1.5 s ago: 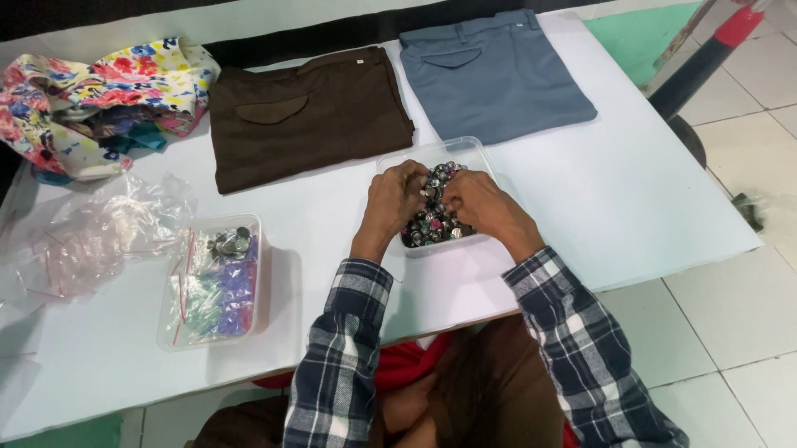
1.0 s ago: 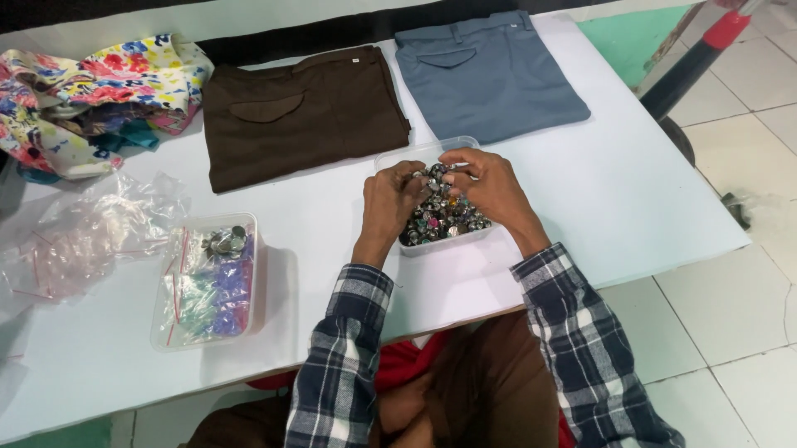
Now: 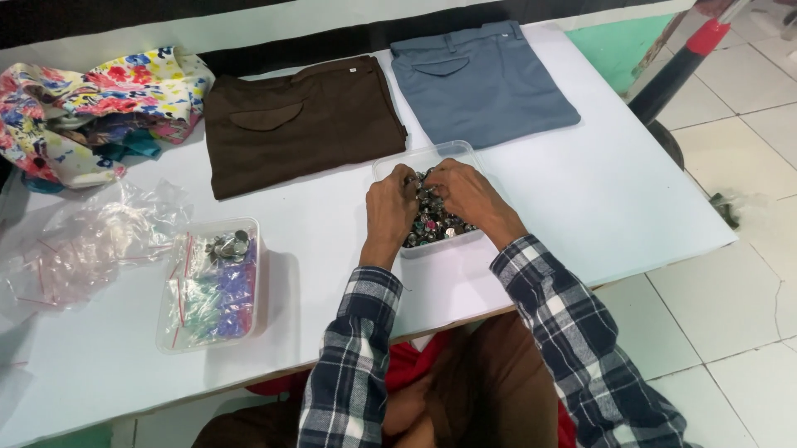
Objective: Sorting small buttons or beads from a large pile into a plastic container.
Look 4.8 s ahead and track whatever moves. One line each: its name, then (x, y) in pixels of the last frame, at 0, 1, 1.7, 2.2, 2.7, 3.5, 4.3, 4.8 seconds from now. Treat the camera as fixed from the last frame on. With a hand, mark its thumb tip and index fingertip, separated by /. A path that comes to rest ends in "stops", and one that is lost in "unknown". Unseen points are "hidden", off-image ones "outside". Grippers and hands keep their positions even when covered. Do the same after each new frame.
small bunch of brown buttons: hidden hidden hidden (429, 170) (435, 176) (413, 194) (438, 196) hidden
left hand: (411, 185)/(413, 179) (413, 184)/(415, 175) (415, 187)/(415, 180) (424, 181)/(428, 166) (431, 182)/(435, 174) (417, 202)/(412, 191) (439, 207)/(439, 186) (411, 193)/(426, 179)
right hand: (443, 191)/(433, 193) (431, 181)/(420, 156) (439, 189)/(434, 193) (433, 170)/(435, 166) (447, 181)/(439, 167) (420, 192)/(419, 187) (446, 196)/(440, 188) (457, 191)/(443, 193)

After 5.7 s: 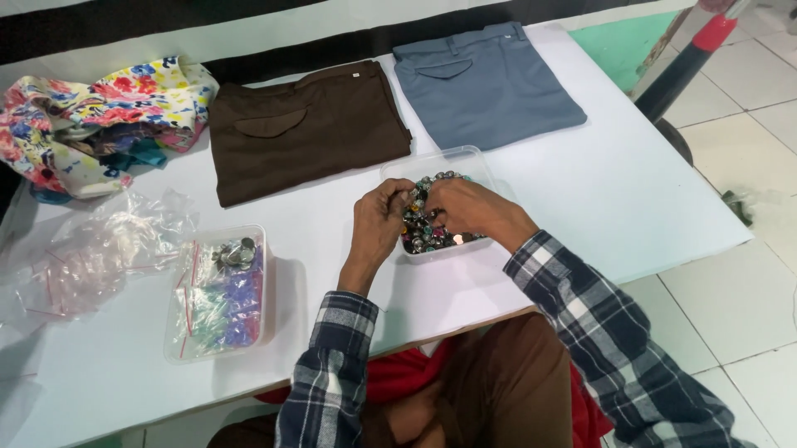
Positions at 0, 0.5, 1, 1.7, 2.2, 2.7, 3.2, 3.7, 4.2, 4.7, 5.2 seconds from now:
left hand: (403, 197)/(415, 186) (406, 199)/(417, 186) (414, 208)/(429, 193) (405, 215)/(419, 189) (426, 215)/(424, 199) (424, 207)/(428, 199) stops
right hand: (437, 218)/(435, 218) (437, 217)/(431, 213) (451, 198)/(452, 208) (444, 215)/(443, 220) (442, 210)/(434, 209) (454, 201)/(431, 191) (469, 188)/(452, 187) (458, 187)/(445, 193) (455, 189)/(443, 196) (442, 192)/(433, 193) (440, 170)/(426, 162)

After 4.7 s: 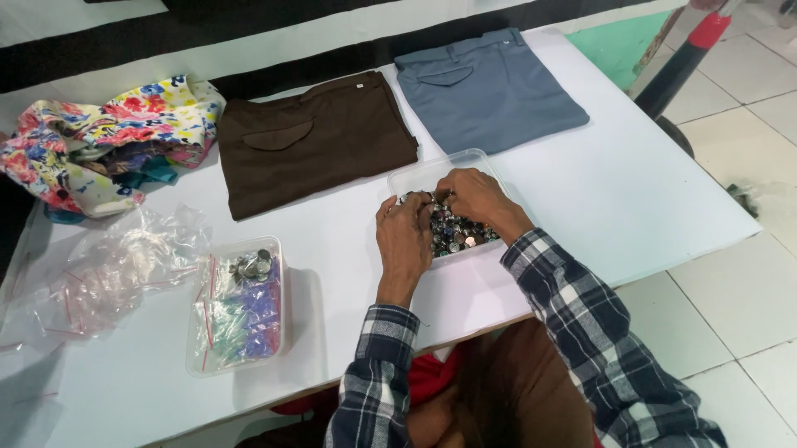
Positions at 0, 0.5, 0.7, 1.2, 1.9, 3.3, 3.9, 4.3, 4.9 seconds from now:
small bunch of brown buttons: hidden hidden hidden hidden hidden (434, 201) (429, 200) (359, 249) (353, 263)
left hand: (430, 209)/(430, 205) (428, 208)/(432, 204) (427, 209)/(432, 204) (426, 213)/(431, 204) (426, 210)/(430, 202) (434, 200)/(436, 195) (428, 206)/(427, 200) (346, 260)/(346, 251) (345, 284)/(333, 258)
right hand: (449, 196)/(440, 197) (447, 174)/(433, 167) (453, 183)/(441, 183) (454, 200)/(445, 205) (447, 196)/(440, 196) (443, 203)/(438, 201) (435, 205)/(426, 198) (363, 253)/(351, 246) (359, 272)/(349, 253)

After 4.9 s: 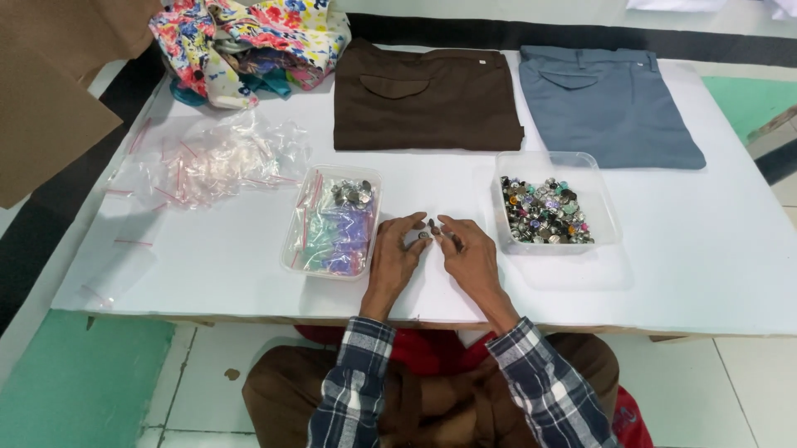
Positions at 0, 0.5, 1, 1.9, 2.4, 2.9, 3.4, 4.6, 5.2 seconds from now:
left hand: (429, 243)/(424, 217) (429, 239)/(431, 217) (518, 218)/(524, 206) (527, 225)/(537, 219) (531, 216)/(544, 204) (524, 216)/(545, 202) (532, 204)/(547, 194) (552, 200)/(561, 197) (554, 200)/(565, 195)
right hand: (444, 238)/(439, 218) (442, 238)/(439, 224) (567, 200)/(555, 195) (580, 204)/(573, 204) (560, 209)/(562, 214) (559, 220)/(562, 222) (570, 207)/(567, 213) (578, 201)/(569, 212) (573, 202)/(562, 199)

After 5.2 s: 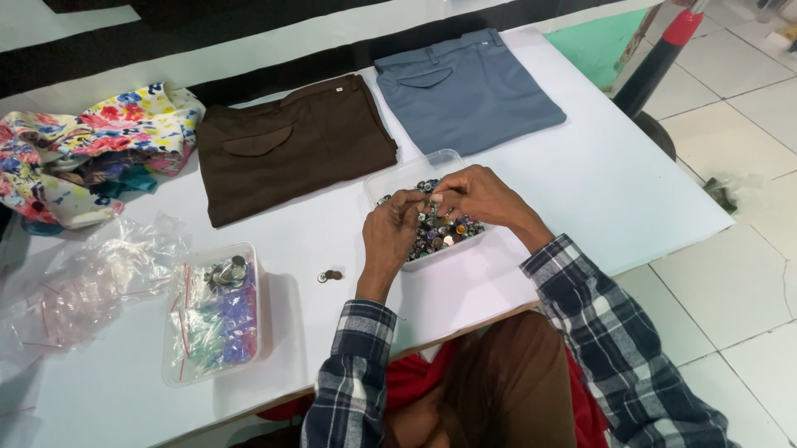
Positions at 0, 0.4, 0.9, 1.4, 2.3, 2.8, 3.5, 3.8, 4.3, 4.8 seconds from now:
dark brown button: (421, 202) (422, 204) (426, 201) (355, 281) (344, 280) (343, 277) (335, 282) stops
dark brown button: (433, 199) (432, 201) (433, 198) (360, 282) (344, 279) stops
left hand: (417, 207)/(426, 199) (421, 209)/(428, 202) (426, 208)/(432, 197) (334, 296)/(335, 288) (326, 297)/(309, 274) (328, 295)/(316, 272) (329, 289)/(317, 270) (411, 244)/(421, 235) (421, 234)/(425, 230) (412, 232)/(420, 210)
right hand: (434, 204)/(426, 204) (435, 202)/(432, 206) (438, 204)/(424, 193) (360, 288)/(351, 280) (343, 289)/(340, 268) (344, 286)/(338, 264) (346, 290)/(336, 271) (456, 217)/(445, 222) (451, 193)/(444, 195) (448, 198)/(447, 203)

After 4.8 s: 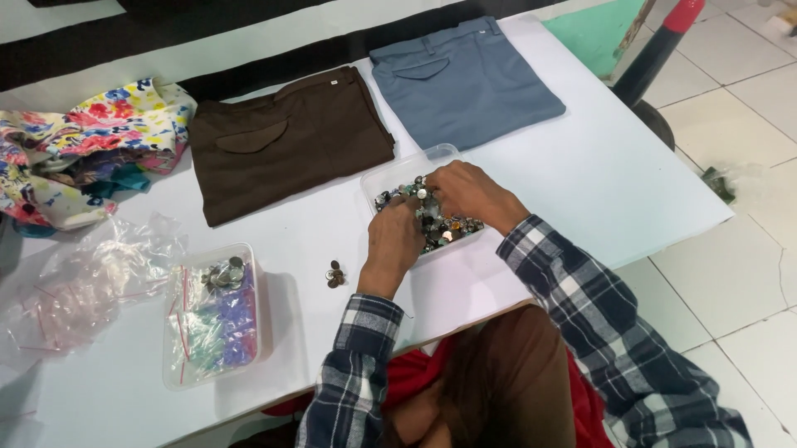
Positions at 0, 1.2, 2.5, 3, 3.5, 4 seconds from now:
left hand: (410, 231)/(418, 208) (421, 209)/(428, 199) (411, 214)/(422, 196) (424, 221)/(427, 198) (427, 214)/(432, 200) (421, 205)/(425, 193)
right hand: (446, 196)/(445, 201) (428, 203)/(422, 211) (448, 206)/(442, 210) (435, 204)/(435, 214) (441, 208)/(435, 204) (438, 195)/(423, 189)

